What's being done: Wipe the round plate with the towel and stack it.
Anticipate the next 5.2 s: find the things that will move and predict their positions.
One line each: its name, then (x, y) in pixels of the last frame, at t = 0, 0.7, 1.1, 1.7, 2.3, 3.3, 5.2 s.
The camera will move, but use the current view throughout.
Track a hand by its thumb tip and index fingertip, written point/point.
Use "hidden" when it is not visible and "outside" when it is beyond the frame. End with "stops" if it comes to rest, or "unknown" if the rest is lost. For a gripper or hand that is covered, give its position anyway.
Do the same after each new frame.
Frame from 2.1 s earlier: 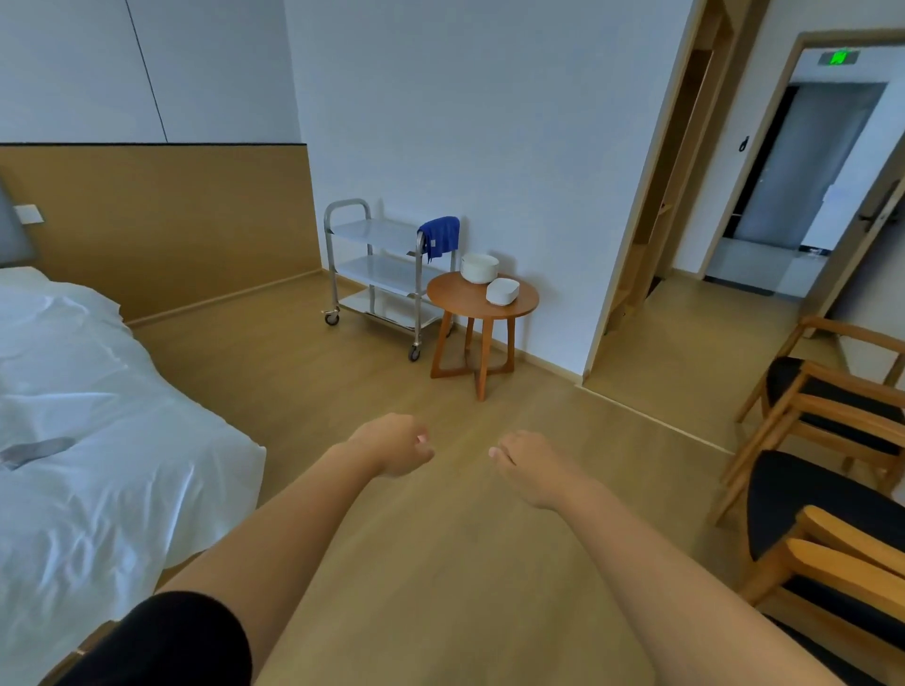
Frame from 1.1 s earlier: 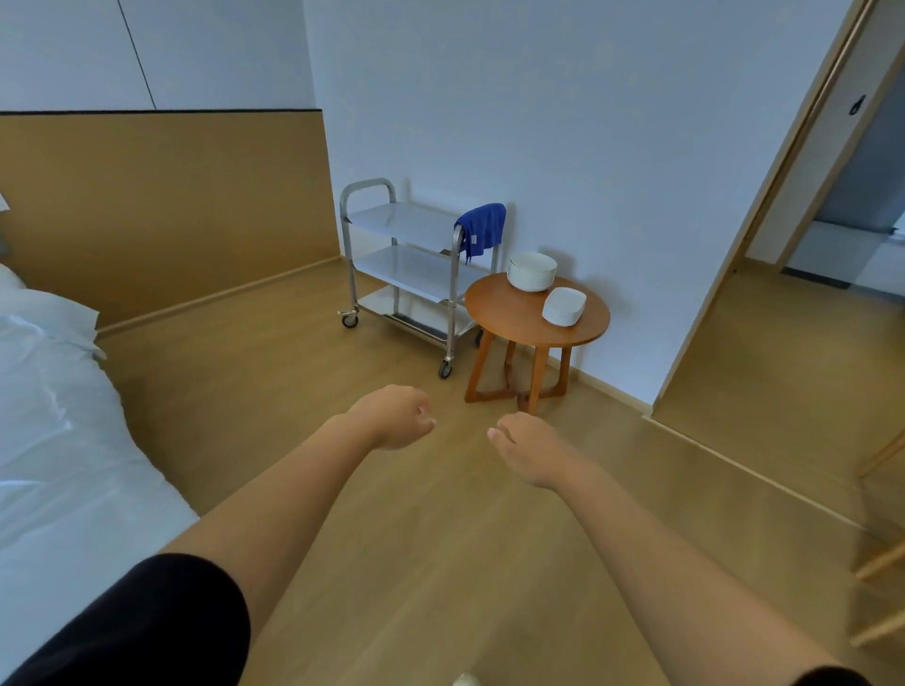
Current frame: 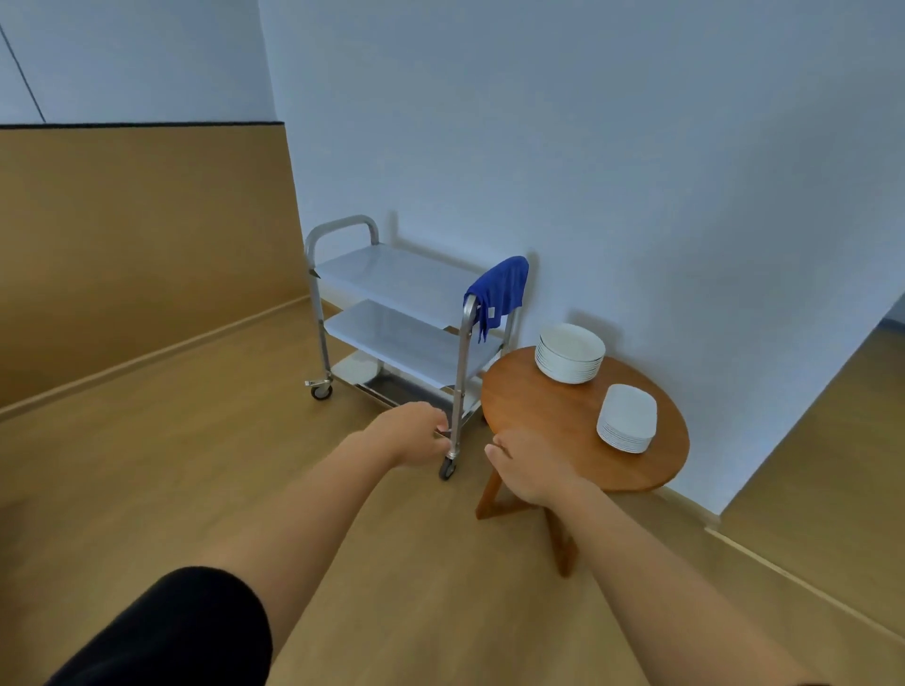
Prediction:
blue towel: (498, 290) (498, 290) (498, 290) (498, 290) (497, 288) (513, 275) hidden
left hand: (449, 435)/(445, 430) (424, 313)/(425, 308) (442, 278)/(443, 276) (465, 254)/(468, 257) (472, 260)/(474, 265) (513, 257)/(503, 259) (547, 338)/(539, 343)
right hand: (487, 441)/(503, 462) (454, 318)/(456, 324) (472, 287)/(476, 292) (488, 266)/(490, 271) (490, 271)/(506, 269) (532, 242)/(526, 237) unknown

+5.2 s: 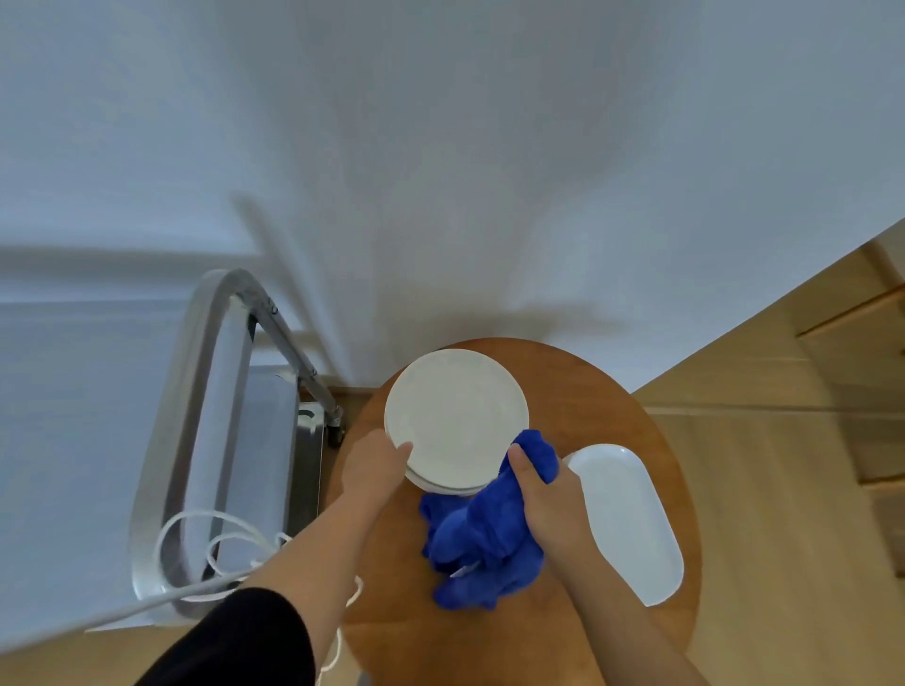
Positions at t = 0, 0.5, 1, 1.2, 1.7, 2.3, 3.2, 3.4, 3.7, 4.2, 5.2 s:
blue towel: hidden hidden hidden (587, 535) (681, 479) (618, 571) outside (597, 638) outside (494, 658) outside
round white plate: (457, 419) (458, 417) (457, 418) (466, 422) (526, 456) (530, 502) (539, 464) (560, 467) (576, 492) (535, 508) (520, 508)
left hand: (407, 438)/(394, 444) (399, 434)/(394, 440) (397, 426)/(404, 424) (405, 427)/(408, 424) (410, 429)/(438, 430) (385, 457)/(426, 459) (372, 448)/(423, 451) (392, 450)/(446, 442) (403, 481)/(467, 457) (371, 497)/(432, 489) (363, 514)/(421, 543)

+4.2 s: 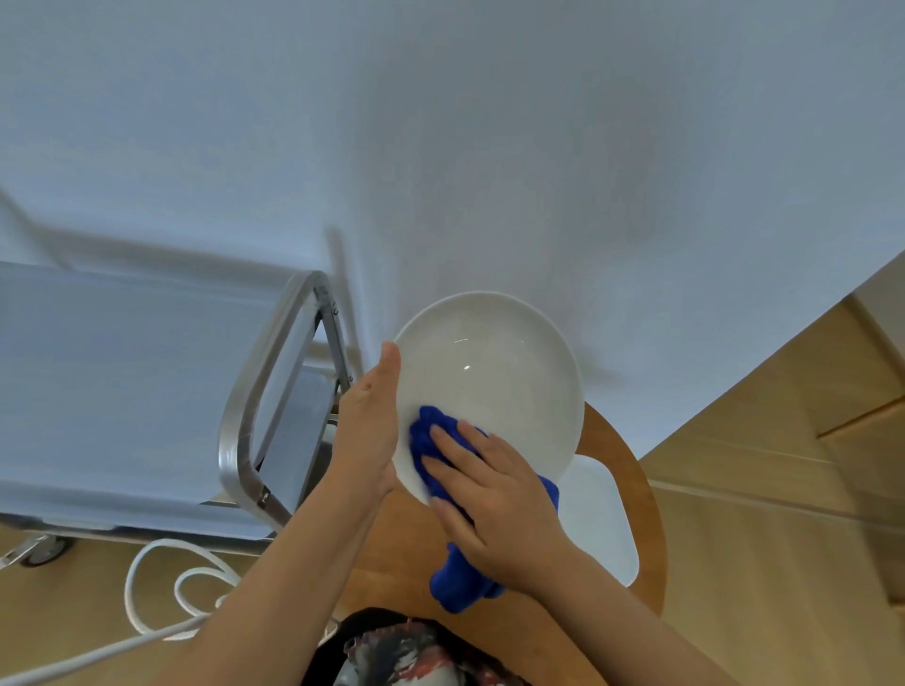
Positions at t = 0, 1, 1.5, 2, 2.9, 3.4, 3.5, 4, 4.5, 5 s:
blue towel: (445, 474) (438, 490) (460, 495) (464, 534) (516, 435) (503, 458) (500, 479) (538, 468) (507, 392) (486, 516)
round white plate: (488, 397) (477, 398) (461, 402) (442, 396) (436, 409) (455, 330) (462, 342) (463, 391) (418, 351) (473, 391)
left hand: (391, 337)/(425, 367) (385, 352)/(413, 393) (357, 341)/(383, 352) (385, 376)/(415, 385) (453, 435)/(425, 387) (430, 361)/(399, 323) (428, 347)/(423, 329) (429, 347)/(466, 351) (414, 350)/(463, 357) (430, 350)/(461, 354)
right hand: (433, 495)/(421, 463) (419, 497)/(443, 433) (457, 511)/(455, 486) (474, 469)/(482, 431) (443, 401)/(448, 295) (516, 373)/(541, 360) (523, 369)/(539, 367) (518, 339)/(518, 315) (423, 397)/(420, 345) (506, 397)/(513, 365)

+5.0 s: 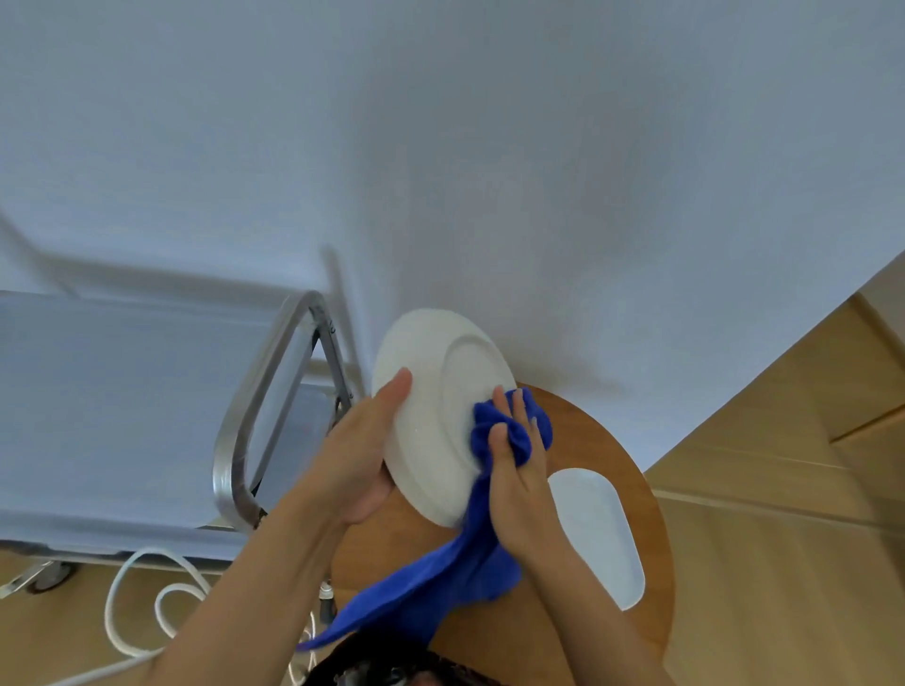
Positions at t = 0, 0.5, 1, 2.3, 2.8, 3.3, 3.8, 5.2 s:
blue towel: (474, 537) (512, 534) (486, 519) (544, 558) (537, 553) (531, 532) (511, 507) (519, 413)
round white plate: (448, 413) (450, 465) (459, 442) (409, 558) (401, 564) stops
round white plate: (439, 412) (439, 412) (439, 412) (439, 412) (439, 412) (439, 412) (448, 405) (484, 335)
left hand: (409, 371)/(443, 373) (441, 423)/(472, 424) (483, 440)/(493, 465) (352, 549)/(357, 557) (352, 583)/(350, 584) (407, 433)/(404, 460) (410, 445)/(411, 455) (400, 314)/(435, 323)
right hand: (491, 415)/(499, 382) (519, 376)/(521, 400) (489, 433)/(470, 449) (552, 480)/(549, 500) (551, 479)/(545, 502) (550, 471)/(540, 492) (528, 447)/(519, 461) (405, 363)/(405, 310)

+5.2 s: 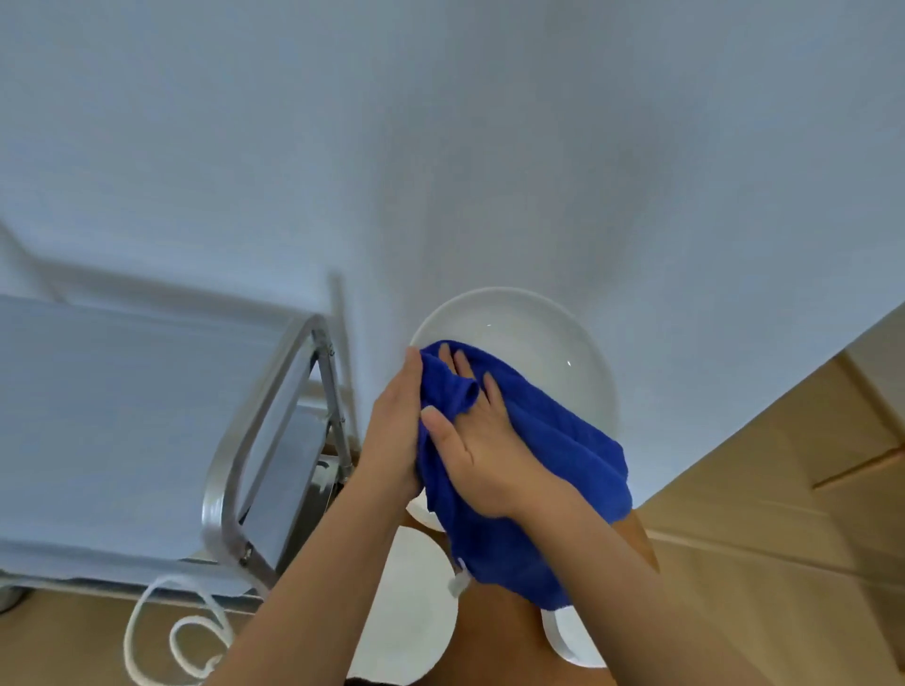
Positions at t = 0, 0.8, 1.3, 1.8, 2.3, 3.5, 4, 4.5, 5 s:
blue towel: (537, 460) (499, 455) (519, 471) (498, 483) (506, 507) (528, 523) (565, 541) (606, 562) (528, 486)
round white plate: (515, 382) (468, 369) (469, 387) (480, 377) (473, 403) (470, 444) (471, 425) (472, 411) (465, 455)
left hand: (417, 349)/(450, 359) (369, 340)/(396, 347) (380, 308)/(405, 328) (437, 340)/(427, 328) (382, 341)/(406, 346) (373, 383)/(413, 377) (450, 421)/(424, 325) (436, 384)/(400, 368) (437, 342)/(427, 410)
right hand: (422, 401)/(423, 345) (441, 417)/(472, 385) (443, 501)/(434, 471) (464, 467)/(445, 455) (490, 523)/(469, 481) (542, 450)/(592, 393) unknown

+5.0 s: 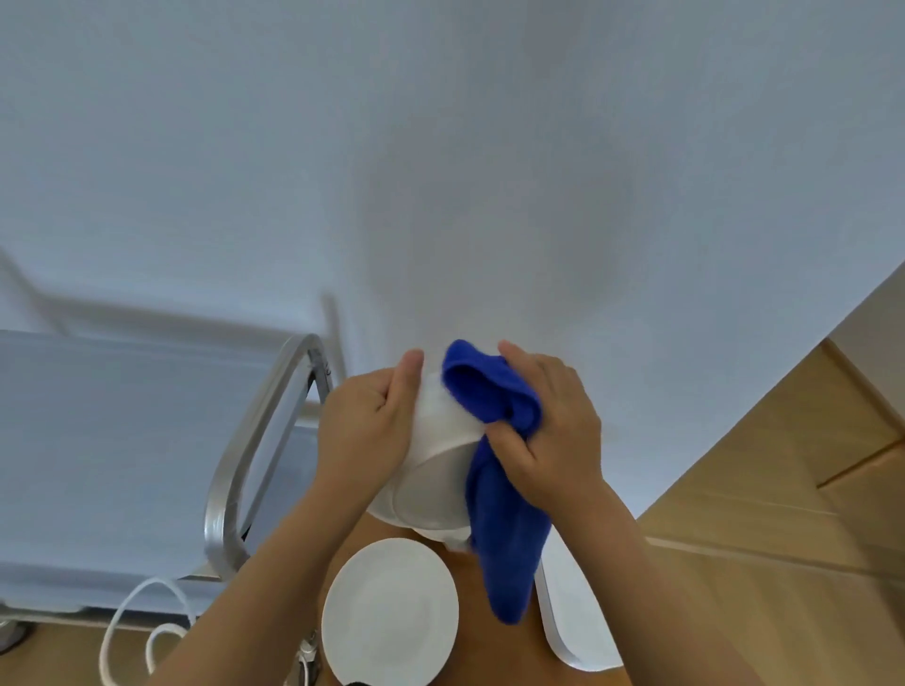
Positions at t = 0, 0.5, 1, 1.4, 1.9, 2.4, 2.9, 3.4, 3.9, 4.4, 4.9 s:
blue towel: (502, 474) (508, 517) (540, 434) (497, 442) (523, 557) (486, 589) (463, 592) (461, 601) (465, 600) (483, 585) (496, 564)
round white plate: (441, 446) (475, 399) (489, 392) (466, 393) (416, 484) (393, 556) (383, 589) (379, 594) (375, 602) (384, 597) (384, 597)
left hand: (412, 345)/(409, 409) (343, 368)/(380, 385) (410, 392)/(449, 403) (359, 378)/(407, 405) (413, 481)/(384, 488) (407, 667)/(395, 635) outside (383, 663)/(394, 653) (394, 671)/(398, 617) (408, 488)/(397, 506) (404, 474)/(399, 471)
right hand: (495, 407)/(498, 348) (553, 396)/(575, 403) (506, 378)/(547, 369) (415, 478)/(430, 416) (573, 466)/(555, 464) (491, 524)/(475, 528) (468, 546)/(461, 550) (470, 564)/(470, 577) (477, 562)/(474, 577) (509, 533)/(506, 547) (531, 505)/(518, 509)

